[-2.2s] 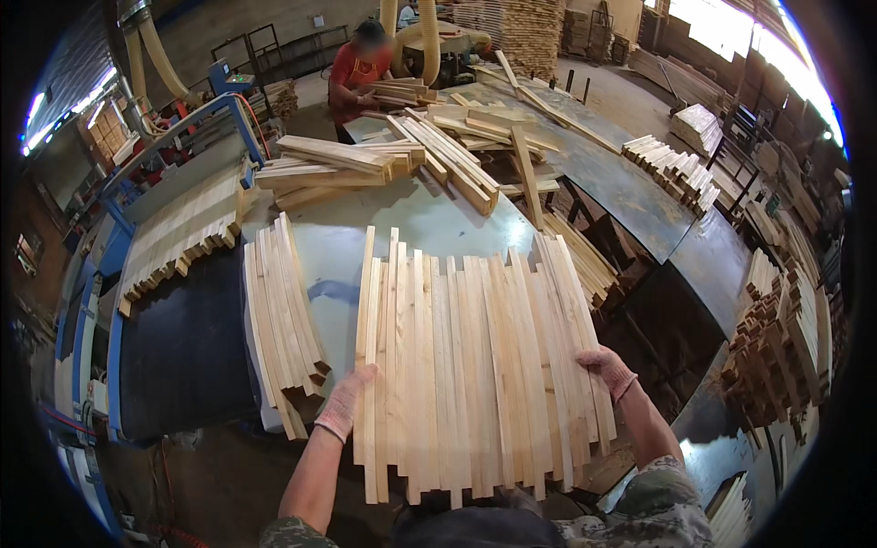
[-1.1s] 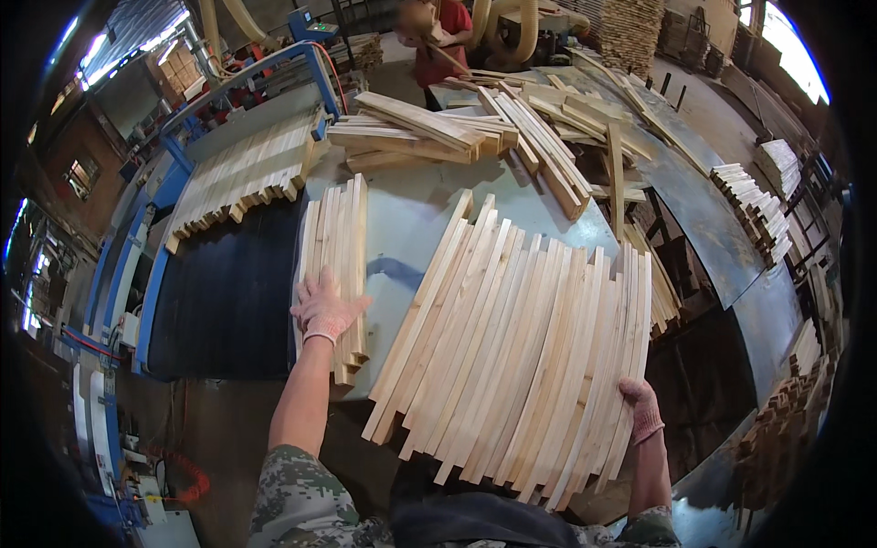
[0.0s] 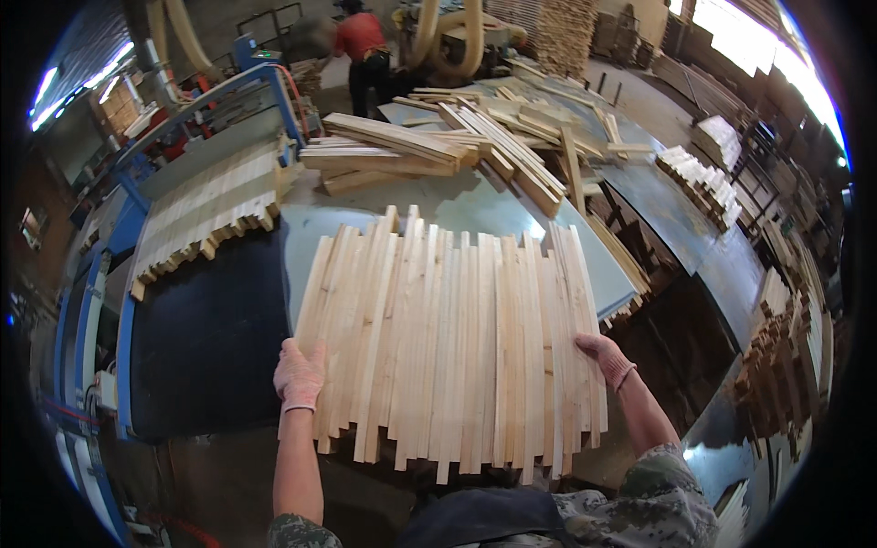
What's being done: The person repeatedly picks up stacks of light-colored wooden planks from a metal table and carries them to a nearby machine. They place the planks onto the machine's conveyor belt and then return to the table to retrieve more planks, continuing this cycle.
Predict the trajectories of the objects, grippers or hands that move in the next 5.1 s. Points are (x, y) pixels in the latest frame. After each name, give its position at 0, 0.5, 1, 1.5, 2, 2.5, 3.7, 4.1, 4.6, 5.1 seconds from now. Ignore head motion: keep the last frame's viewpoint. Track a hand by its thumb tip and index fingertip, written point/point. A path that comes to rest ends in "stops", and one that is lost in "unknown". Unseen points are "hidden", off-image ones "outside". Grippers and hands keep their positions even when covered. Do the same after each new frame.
wide batch of pale wooden strips: (473, 347) (452, 336) (435, 320) (433, 317) (422, 324) (420, 319) (418, 327) (425, 327) stops
left hand: (322, 344)/(295, 349) (314, 357)/(287, 366) (301, 368)/(278, 382) (304, 368)/(280, 384) (313, 358)/(288, 379) (313, 352)/(288, 374) (312, 359)/(290, 380) stops
right hand: (580, 337)/(572, 339) (564, 312)/(557, 318) (532, 269)/(529, 275) (524, 253)/(543, 266) (529, 249)/(547, 256) (529, 241)/(544, 246) (528, 248)/(547, 255) stops

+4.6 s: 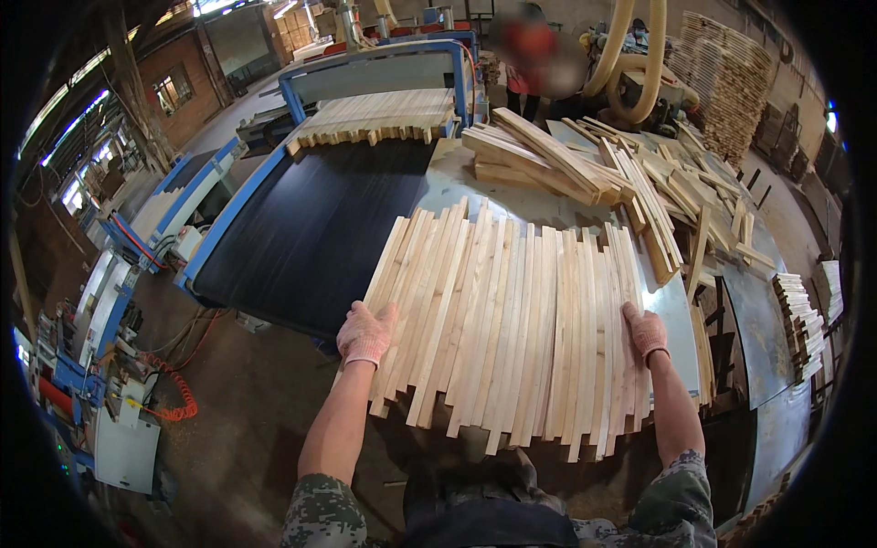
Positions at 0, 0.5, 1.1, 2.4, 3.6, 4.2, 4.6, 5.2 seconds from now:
wide batch of pale wooden strips: (507, 326) (507, 326) (501, 325) (290, 232) hidden hidden hidden hidden
left hand: (392, 306)/(358, 314) (391, 307)/(359, 314) (392, 313)/(361, 316) (227, 242)/(220, 236) (564, 481)/(564, 469) (689, 465)/(682, 454) (703, 452)/(693, 444) (747, 432)/(739, 432)
right hand: (627, 304)/(640, 320) (626, 305)/(639, 320) (628, 330)/(640, 343) (324, 255)/(341, 258) outside/(524, 543) (612, 542)/(610, 545) (659, 526)/(657, 531) (744, 463)/(743, 466)

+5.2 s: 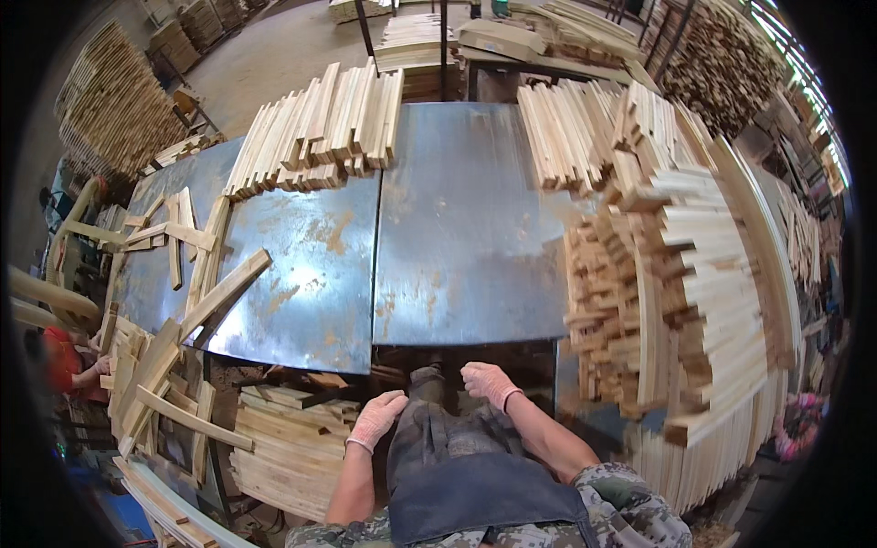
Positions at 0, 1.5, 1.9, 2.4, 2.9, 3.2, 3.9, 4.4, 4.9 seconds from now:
bundle of mixed wooden planks: (349, 112) (336, 132) (337, 170) (347, 225) (270, 358) (234, 521) outside outside hidden
broad wooden plank: (318, 107) (308, 93) (311, 117) (306, 166) (177, 409) hidden hidden hidden hidden
left hand: (405, 398)/(404, 393) (303, 199)/(296, 192) (298, 205)/(301, 206) (330, 274)/(317, 258) (305, 425)/(257, 407) outside outside outside outside
right hand: (465, 369)/(470, 374) (366, 176)/(379, 167) (371, 188)/(391, 174) (387, 242)/(401, 223) (338, 347)/(320, 294) (292, 489)/(244, 439) outside outside outside

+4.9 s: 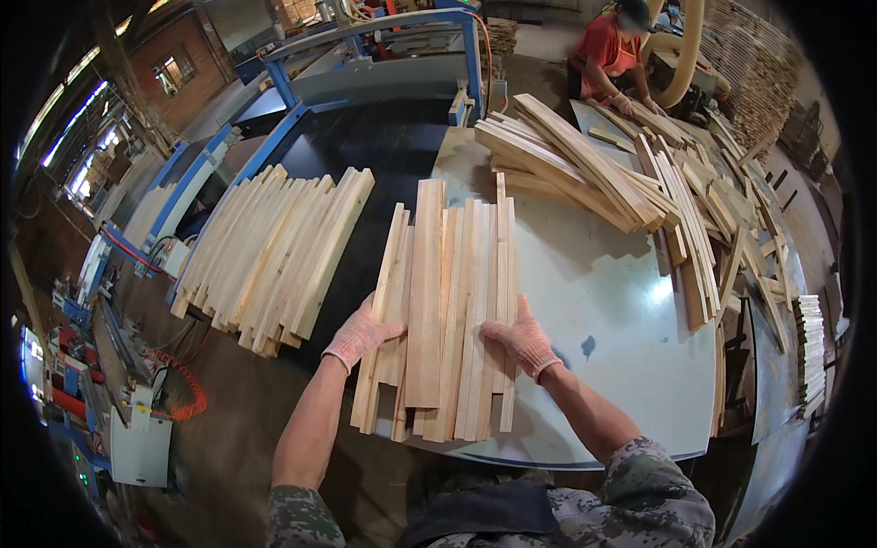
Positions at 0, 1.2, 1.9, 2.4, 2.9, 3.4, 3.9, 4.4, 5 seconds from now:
bundle of mixed wooden planks: (443, 315) (397, 280) (441, 313) (452, 303) stops
broad wooden plank: (426, 292) (411, 289) (434, 317) (378, 297) (351, 323) (357, 339) (359, 294) (513, 210) (585, 133)
thin wooden strip: hidden (366, 272) (395, 311) (390, 280) (385, 247) (381, 215) (381, 215) (429, 172) (430, 171)
left hand: (404, 330)/(386, 292) (363, 295)/(353, 265) (403, 340)/(395, 304) (298, 305)/(291, 280) (178, 262)/(168, 251) (190, 238)/(184, 231) (366, 311)/(393, 308) (419, 231)/(401, 211) (410, 223)/(401, 228)
right hand: (484, 326)/(504, 304) (399, 271)/(441, 241) (436, 301)/(476, 266) (407, 320)/(411, 308) (371, 329)/(378, 323) (370, 350)/(379, 335) (362, 348)/(382, 307) (531, 357)/(560, 306) (622, 209)/(636, 178)

